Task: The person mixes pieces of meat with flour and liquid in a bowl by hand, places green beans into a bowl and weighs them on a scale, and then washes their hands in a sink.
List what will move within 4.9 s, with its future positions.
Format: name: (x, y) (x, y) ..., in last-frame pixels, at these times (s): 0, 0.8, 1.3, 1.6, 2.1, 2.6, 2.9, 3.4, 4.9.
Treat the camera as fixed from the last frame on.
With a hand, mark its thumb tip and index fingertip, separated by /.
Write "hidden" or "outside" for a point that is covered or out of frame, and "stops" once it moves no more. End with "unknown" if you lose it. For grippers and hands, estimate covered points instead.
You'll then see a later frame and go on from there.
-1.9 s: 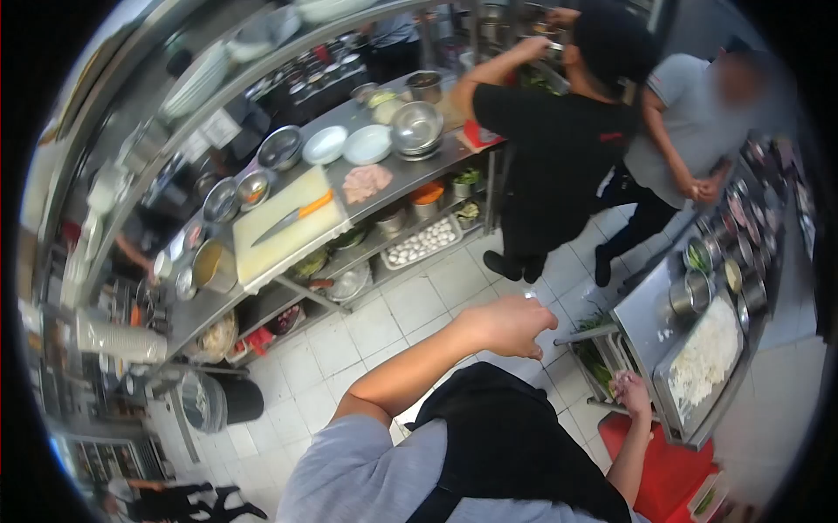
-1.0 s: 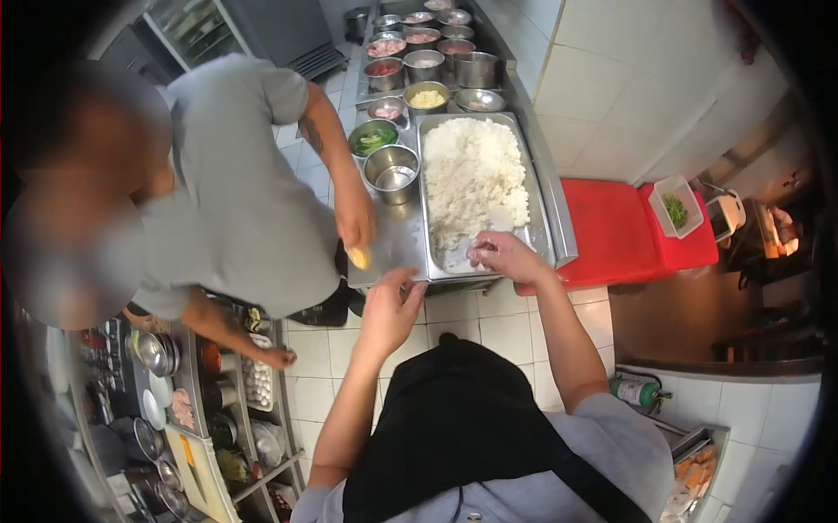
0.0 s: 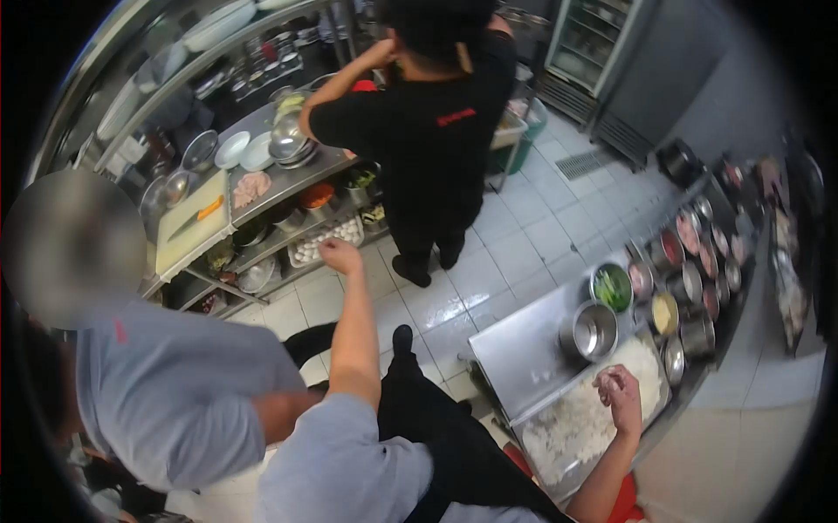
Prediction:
steel mixing bowl: (289, 139) (288, 130) (299, 235) (453, 265) (616, 214) (649, 187) (674, 195) (688, 202) (705, 258)
pale raw meat pieces: hidden hidden hidden (688, 284) (688, 284) (688, 284) (688, 284) (681, 292) (706, 252)
left hand: (330, 234)/(332, 237) (273, 121)/(271, 115) (282, 234)/(286, 222) (433, 253)/(442, 246) (604, 203)/(609, 206) (638, 177)/(641, 182) (668, 181)/(670, 186) (684, 184)/(685, 191) (711, 243)/(710, 252)
right hand: (609, 374)/(609, 374) (492, 248)/(494, 253) (514, 333)/(509, 341) (562, 381)/(558, 378) (674, 298)/(675, 294) (687, 290)/(693, 296) (685, 277)/(697, 288) (677, 289)/(683, 290) (721, 267)/(724, 273)

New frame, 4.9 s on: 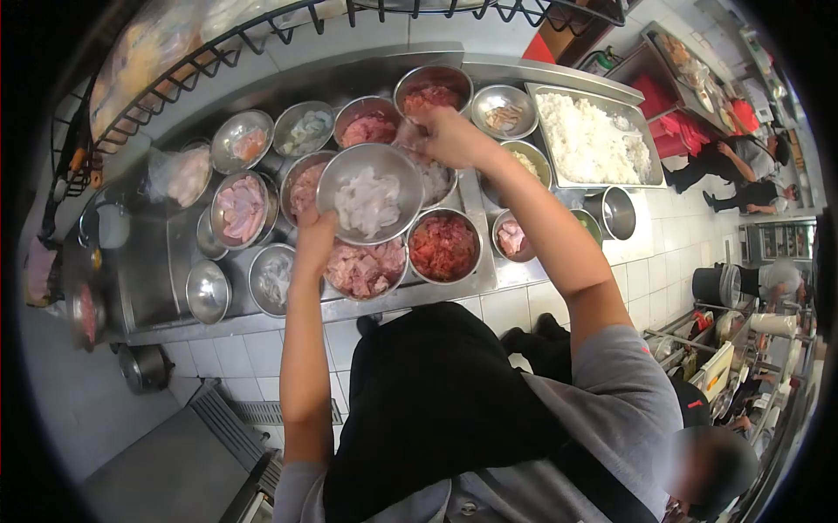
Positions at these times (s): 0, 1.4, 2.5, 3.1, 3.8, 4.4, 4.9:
steel mixing bowl: (369, 194) (351, 220) (320, 221) (391, 193) (618, 422) (693, 440) (671, 451)
pale raw meat pieces: (367, 200) (349, 225) (319, 225) (384, 199) (614, 422) (692, 438) (670, 450)
left hand: (334, 210)/(344, 196) (310, 222)/(322, 208) (282, 231)/(294, 216) (348, 182)/(365, 176) (626, 405)/(622, 404) (704, 428)/(700, 426) (685, 439)/(682, 437)
right hand: (415, 147)/(404, 134) (406, 171)/(403, 161) (430, 182)/(436, 170) (404, 174)/(410, 140) (637, 449)/(648, 435) (702, 448)/(699, 447) (687, 458)/(681, 461)

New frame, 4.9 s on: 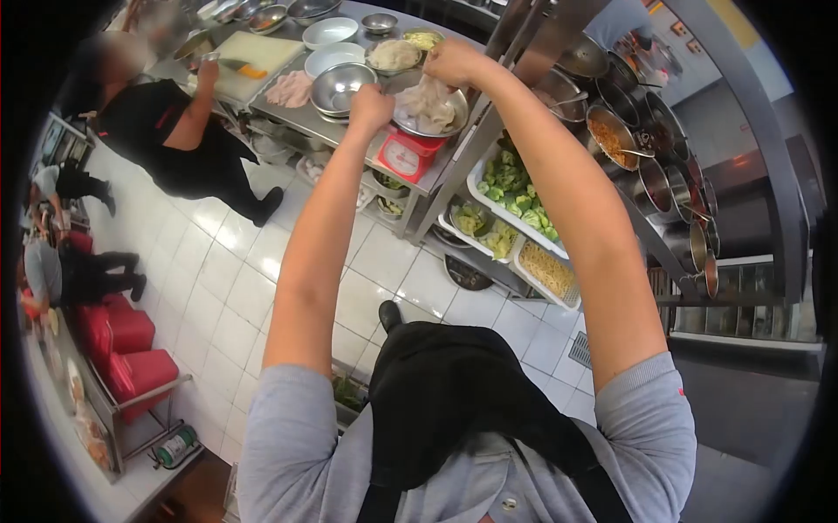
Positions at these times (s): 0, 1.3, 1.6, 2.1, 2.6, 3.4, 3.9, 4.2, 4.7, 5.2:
steel mixing bowl: (427, 105) (420, 102) (417, 199) (449, 457) outside (506, 449) (580, 337) (573, 328) (580, 324) (579, 324)
pale raw meat pieces: (427, 109) (418, 107) (420, 206) (452, 456) outside (514, 455) (580, 339) (573, 330) stops
left hand: (389, 94)/(386, 95) (373, 98)/(365, 107) (364, 215)/(366, 235) (428, 487)/(429, 483) outside (502, 470)/(500, 465) (565, 354)/(563, 350) (557, 338)/(556, 335) (561, 323)/(561, 325) (562, 322)/(561, 325)
right hand: (427, 71)/(435, 72) (424, 63)/(415, 66) (411, 175)/(386, 170) (474, 512)/(464, 512) outside (526, 462)/(518, 460) (602, 251)/(604, 244) (590, 259)/(583, 255) (611, 252)/(611, 244) (605, 255)/(606, 240)

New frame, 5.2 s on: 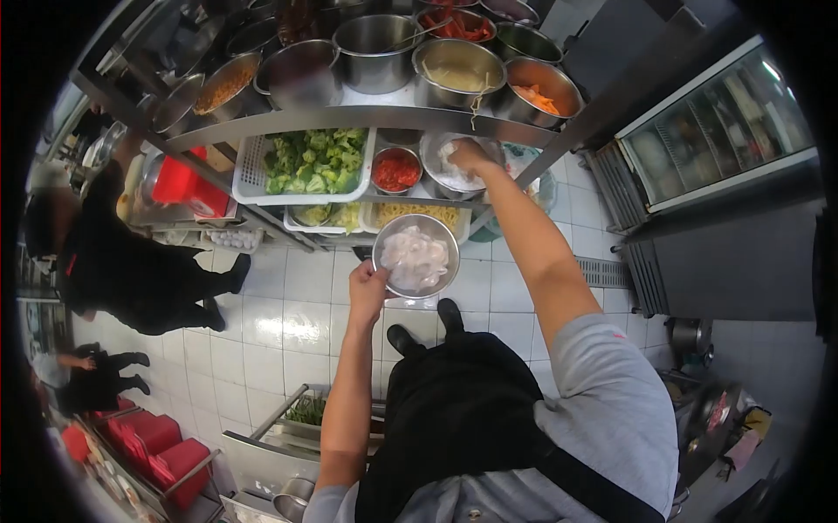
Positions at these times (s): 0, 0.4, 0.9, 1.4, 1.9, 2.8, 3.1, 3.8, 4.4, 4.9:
steel mixing bowl: (415, 256) (423, 234) (413, 240) (426, 259) (462, 286) (560, 274) (618, 255) (631, 232) (568, 209) (554, 231)
pale raw meat pieces: (415, 259) (422, 237) (407, 247) (422, 267) (462, 289) (554, 274) (618, 265) (631, 238) (569, 211) (556, 231)
left hand: (386, 265)/(387, 269) (393, 242)/(394, 246) (386, 249)/(390, 247) (400, 270)/(403, 262) (451, 308)/(449, 297) (544, 284)/(543, 278) (606, 252)/(606, 247) (622, 238)/(619, 231) (556, 226)/(555, 221) (558, 255)/(551, 247)
right hand: (448, 159)/(447, 143) (446, 167)/(436, 166) (424, 251)/(398, 218) (427, 264)/(398, 253) (472, 282)/(443, 271) (559, 281)/(554, 245) (618, 263)/(610, 235) (635, 236)/(631, 214) (544, 156)/(533, 149) (446, 169)/(426, 167)

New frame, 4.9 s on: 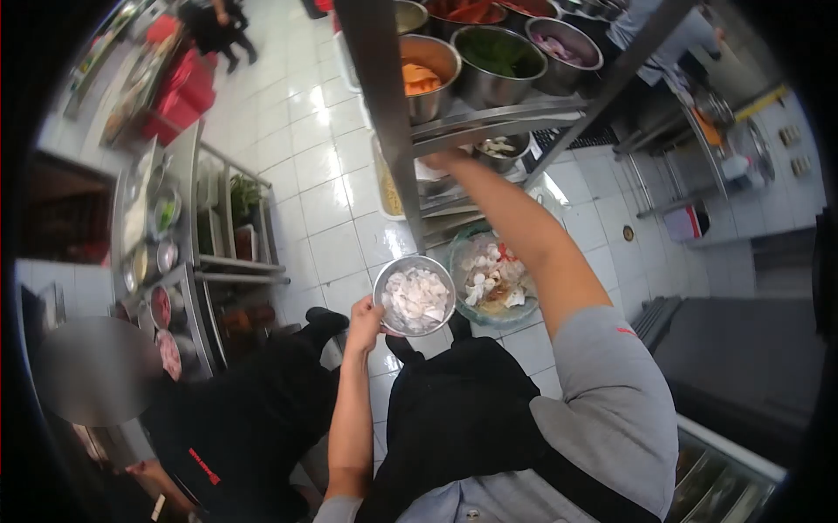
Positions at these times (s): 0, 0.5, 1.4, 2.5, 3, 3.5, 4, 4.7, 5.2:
steel mixing bowl: (414, 295) (413, 279) (241, 210) (223, 69) (245, 29) outside outside outside outside
pale raw meat pieces: (415, 298) (415, 283) (242, 215) (218, 74) (242, 30) outside outside outside outside
left hand: (383, 305)/(392, 296) (385, 294)/(390, 286) (227, 225)/(231, 217) (210, 77)/(215, 75) (235, 36)/(238, 35) (256, 2)/(260, 2) outside outside outside
right hand: (415, 146)/(416, 136) (446, 219)/(429, 212) (249, 207)/(232, 194) (222, 75)/(219, 65) (244, 29)/(246, 20) (261, 1)/outside outside outside outside

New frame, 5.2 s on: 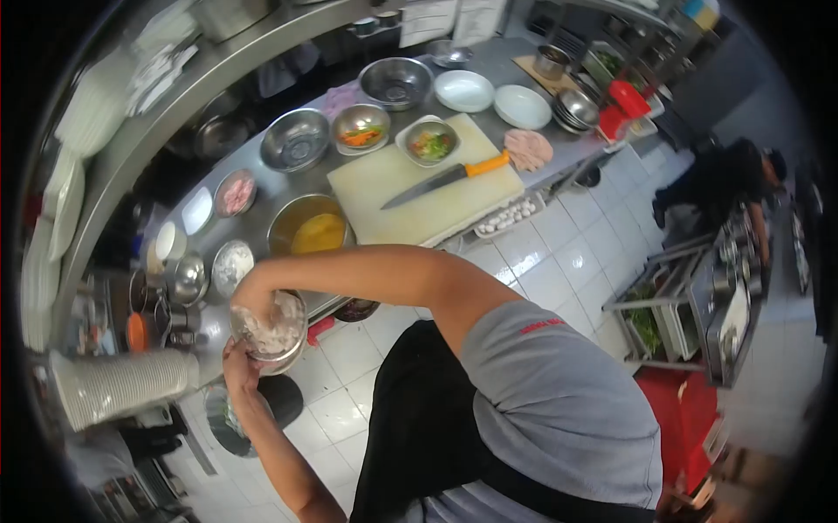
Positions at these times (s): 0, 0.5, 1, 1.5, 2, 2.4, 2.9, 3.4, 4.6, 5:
steel mixing bowl: (270, 326) (292, 319) (334, 285) (341, 285) (220, 251) (197, 228) (205, 243) (228, 240) (638, 173) (655, 158)
pale raw meat pieces: (271, 329) (286, 329) (323, 291) (334, 287) (216, 253) (191, 235) (195, 249) (222, 248) (635, 175) (654, 160)
left hand: (245, 338)/(246, 329) (260, 337)/(261, 328) (309, 308)/(306, 299) (310, 298)/(314, 288) (209, 271)/(213, 262) (182, 246)/(189, 238) (187, 262)/(193, 253) (210, 260)/(216, 251) (618, 160)/(621, 160) (640, 145)/(642, 145)
right hand: (279, 324)/(264, 315) (297, 334)/(271, 311) (342, 288)/(316, 252) (341, 278)/(310, 255) (222, 240)/(205, 218) (193, 229)/(177, 214) (192, 243)/(182, 224) (239, 249)/(219, 218) (723, 114)/(723, 112) (734, 40)/(735, 43)

